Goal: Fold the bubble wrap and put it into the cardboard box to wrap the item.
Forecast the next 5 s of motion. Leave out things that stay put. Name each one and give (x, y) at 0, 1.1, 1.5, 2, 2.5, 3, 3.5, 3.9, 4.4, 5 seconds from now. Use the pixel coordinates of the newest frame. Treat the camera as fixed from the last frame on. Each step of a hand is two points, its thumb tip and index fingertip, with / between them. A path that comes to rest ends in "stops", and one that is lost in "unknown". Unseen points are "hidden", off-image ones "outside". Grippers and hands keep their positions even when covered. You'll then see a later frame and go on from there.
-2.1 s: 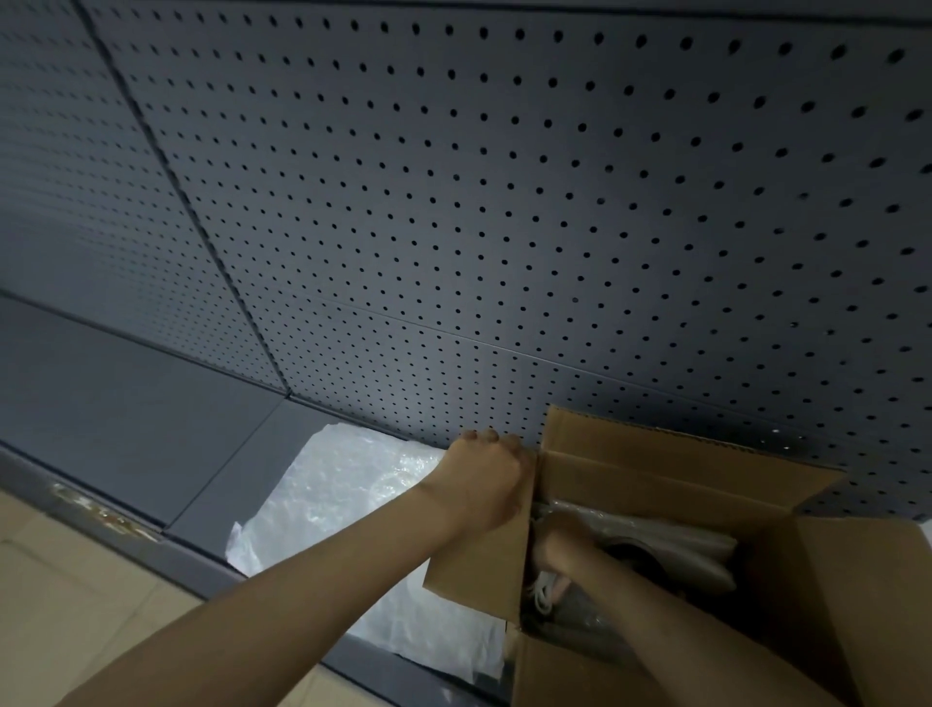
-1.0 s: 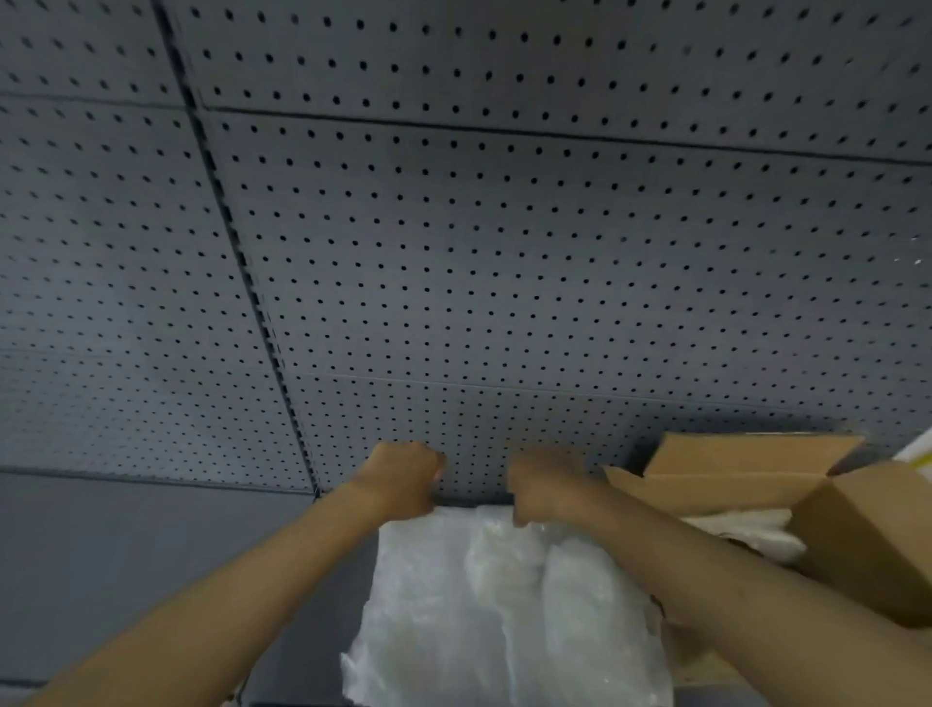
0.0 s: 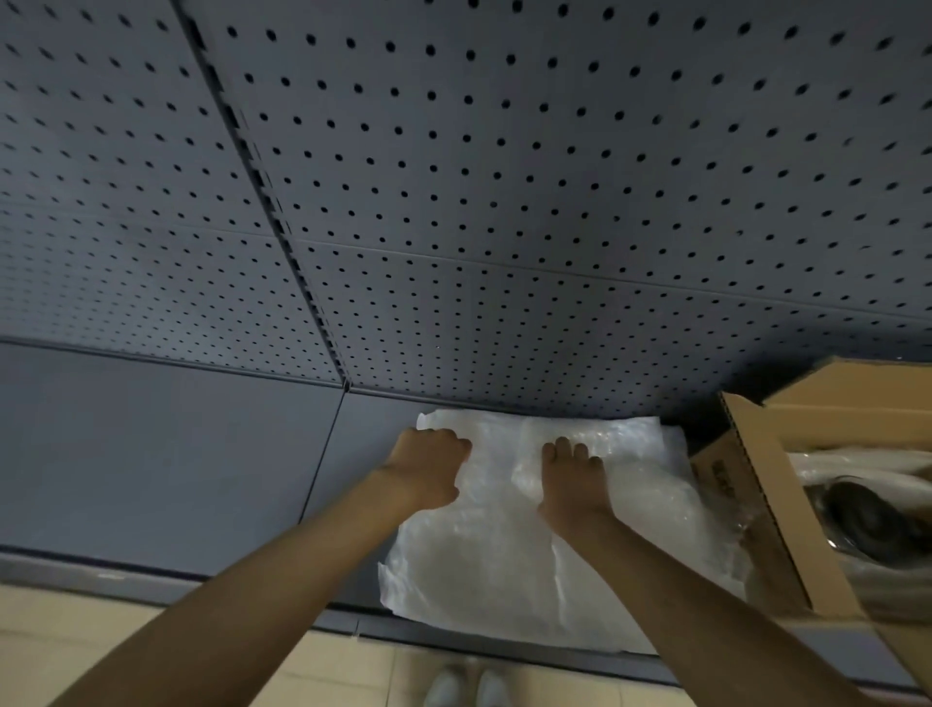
small bubble wrap piece: (545, 466) (642, 396) outside outside outside outside (919, 485) (909, 487) (912, 485) (861, 486)
left hand: (453, 477)/(462, 446) (607, 381)/(617, 369) outside outside outside (891, 486)/(870, 437) (926, 547)/(885, 455) (929, 568)/(886, 470) (929, 578)/(879, 480) outside/(867, 474)
right hand: (546, 497)/(553, 448) (659, 425)/(688, 367) outside outside outside outside outside outside outside outside/(891, 483)

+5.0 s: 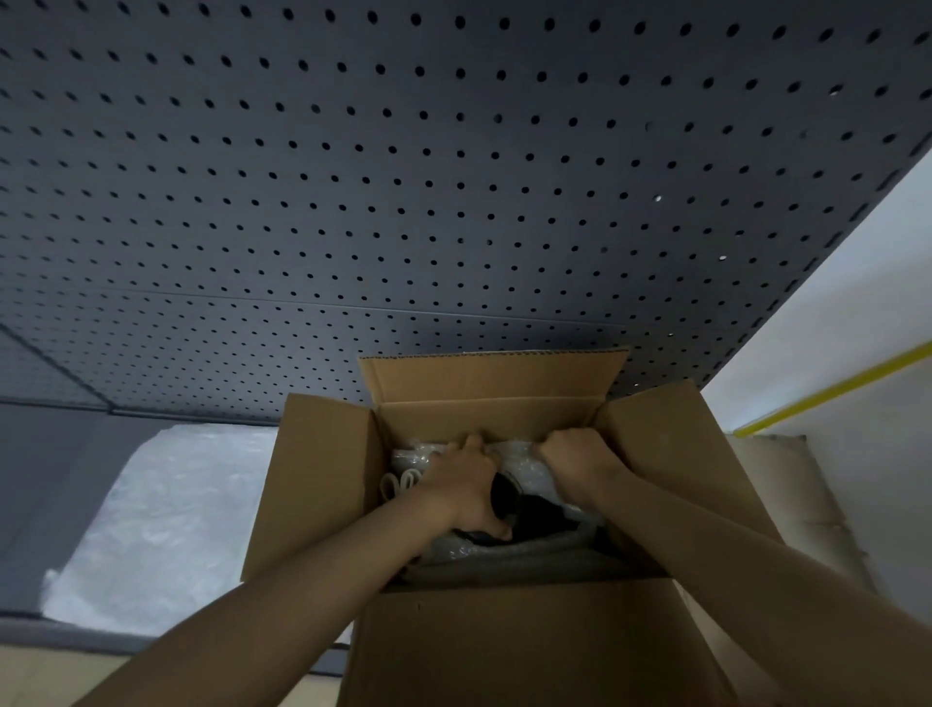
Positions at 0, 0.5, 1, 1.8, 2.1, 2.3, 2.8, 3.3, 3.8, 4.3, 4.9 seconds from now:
small bubble wrap piece: (530, 472) (544, 481) (527, 466) (560, 484) (571, 498) stops
small bubble wrap piece: (328, 540) (328, 540) (328, 540) (328, 540) (328, 540) (328, 540) (328, 540) (328, 540) (324, 525) (96, 451) (55, 435)
left hand: (509, 533)/(499, 458) (499, 545)/(500, 461) (499, 545)/(501, 463) (495, 523)/(490, 435) (400, 472)/(401, 408) (268, 462)/(275, 407) (63, 524)/(92, 466) (110, 545)/(140, 503) (115, 553)/(149, 510) (73, 471)/(123, 392) (76, 440)/(93, 415)
right hand: (564, 490)/(545, 467) (574, 505)/(546, 456) (563, 508)/(547, 485) (586, 512)/(569, 469) (502, 498)/(488, 445) (373, 484)/(371, 440) (119, 524)/(142, 476) (238, 582)/(267, 487) (280, 551)/(281, 493) (108, 492)/(113, 415) (15, 486)/(65, 394)

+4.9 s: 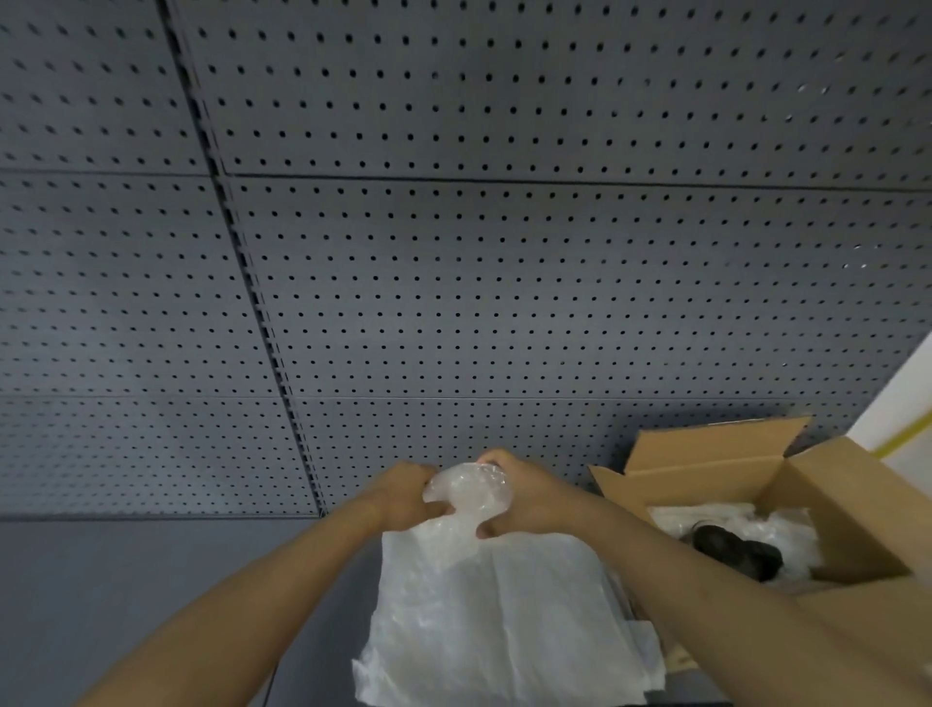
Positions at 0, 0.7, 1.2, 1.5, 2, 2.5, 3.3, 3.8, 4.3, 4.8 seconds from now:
small bubble wrap piece: (469, 499) (438, 493) (479, 490) (519, 508) (678, 491) (866, 456) (868, 503) (837, 545) (822, 562) (815, 580)
left hand: (455, 508)/(442, 493) (432, 492)/(434, 488) (433, 508)/(438, 467) (500, 542)/(517, 469) (663, 500)/(647, 455) (724, 458)/(697, 426) (771, 543)/(733, 519) (763, 588)/(736, 526) (763, 582)/(728, 521) (772, 578)/(724, 516)
right hand: (476, 532)/(474, 466) (432, 550)/(451, 463) (501, 503)/(501, 477) (532, 515)/(530, 489) (680, 515)/(677, 444) (863, 454)/(838, 409) (856, 506)/(811, 476) (823, 536)/(790, 516) (830, 556)/(794, 543) (828, 576)/(799, 572)

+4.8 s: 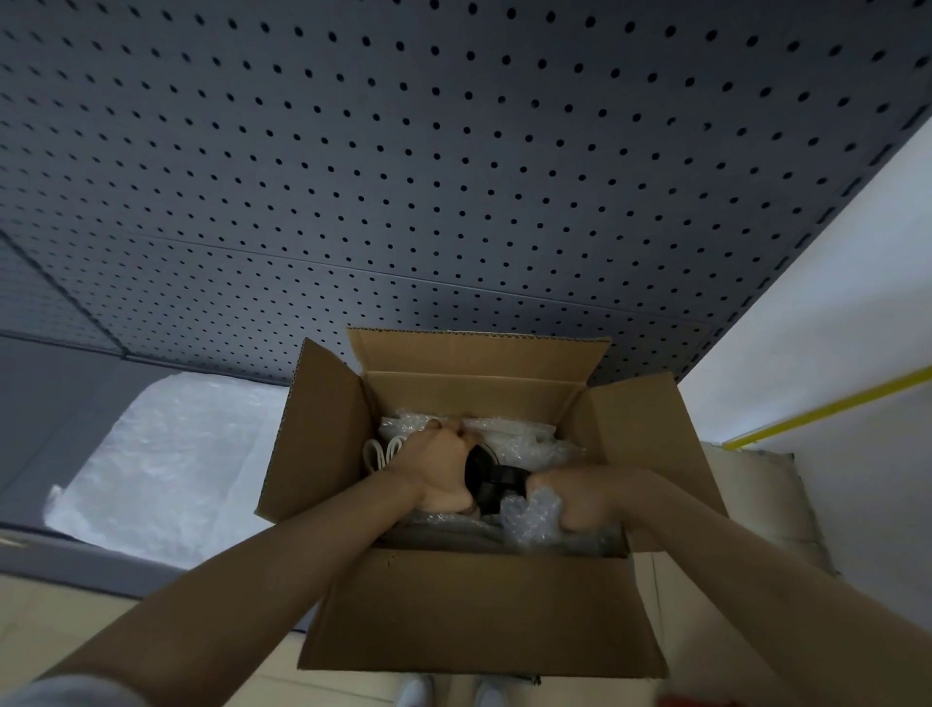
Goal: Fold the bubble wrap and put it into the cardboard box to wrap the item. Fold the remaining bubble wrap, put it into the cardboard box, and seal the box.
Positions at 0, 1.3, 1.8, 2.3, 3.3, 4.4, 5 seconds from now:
large white bubble wrap sheets: (182, 469) (182, 469) (182, 469) (182, 469) (182, 469) (182, 469) (220, 468)
left hand: (481, 507)/(484, 432) (480, 502)/(483, 447) (483, 500)/(487, 438) (478, 508)/(485, 432) (306, 388)/(314, 342) (75, 438)/(106, 403) (116, 454)/(137, 431)
right hand: (551, 519)/(535, 507) (539, 519)/(558, 525) unknown

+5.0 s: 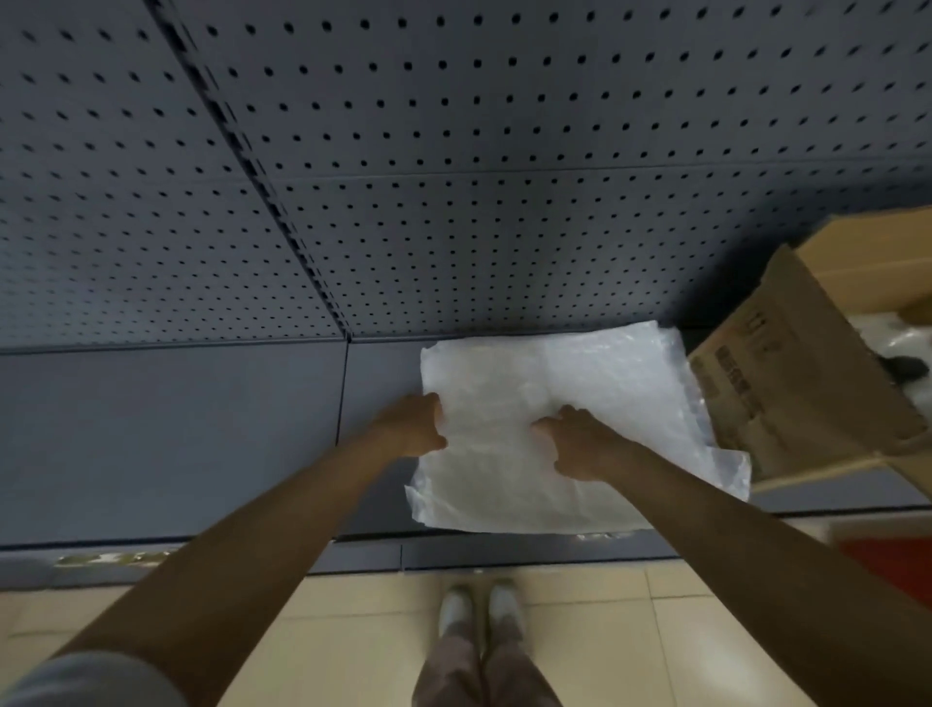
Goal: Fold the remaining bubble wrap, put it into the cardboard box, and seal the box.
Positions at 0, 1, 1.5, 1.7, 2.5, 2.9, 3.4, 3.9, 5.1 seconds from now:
large white bubble wrap sheets: (553, 430) (475, 443) (614, 442) (617, 445) (514, 428) (500, 432) (499, 432) (500, 433) (724, 303)
left hand: (445, 440)/(435, 413) (400, 405)/(387, 378) (620, 411)/(607, 361) (624, 484)/(627, 429) (460, 447)/(484, 419) (461, 470)/(464, 430) (460, 455)/(459, 413) (416, 421)/(407, 413) (534, 251)/(523, 249)
right hand: (560, 457)/(533, 418) (511, 458)/(498, 427) (660, 456)/(648, 444) (698, 423)/(690, 448) (508, 472)/(501, 467) (535, 442)/(546, 409) (541, 454)/(547, 407) (584, 427)/(580, 419) (926, 251)/(912, 243)

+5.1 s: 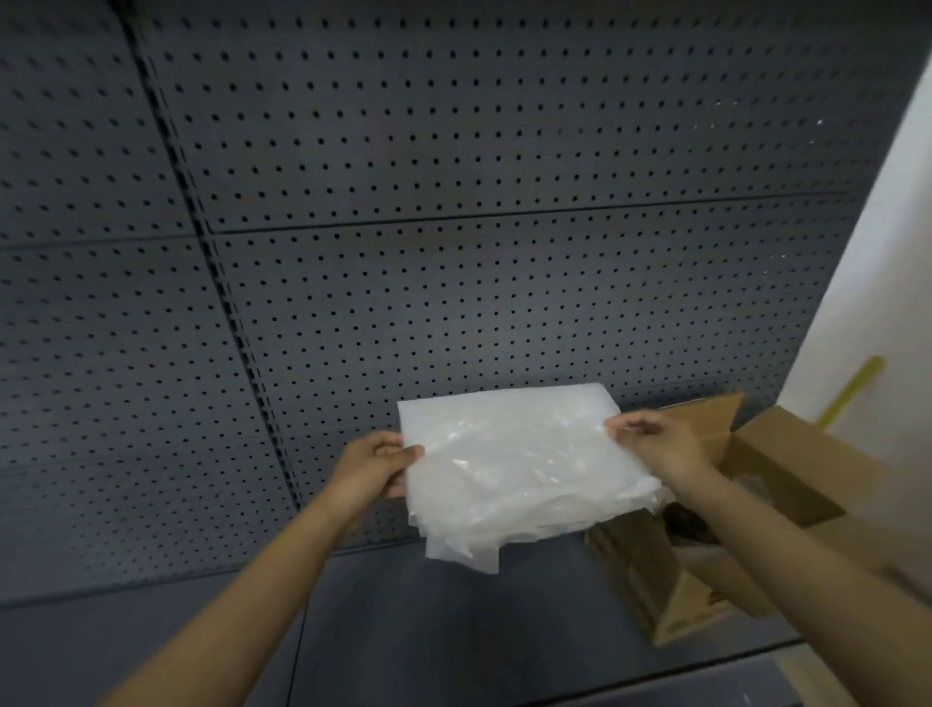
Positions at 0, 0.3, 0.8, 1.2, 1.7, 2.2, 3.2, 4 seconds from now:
large white bubble wrap sheets: (521, 466) (660, 450) (782, 457) (749, 481) (724, 496) (729, 496) (718, 509) (739, 504)
left hand: (420, 450)/(418, 451) (561, 427)/(552, 428) (687, 440)/(672, 441) (668, 474)/(659, 473) (645, 501)/(629, 478) (699, 547)/(671, 474) (705, 562)/(702, 492) (675, 514)/(650, 483)
right hand: (611, 432)/(605, 429) (749, 410)/(740, 405) (849, 413)/(840, 416) (800, 442)/(786, 438) (777, 464)/(754, 463) (791, 511)/(718, 450) (776, 539)/(717, 486) (819, 510)/(775, 475)

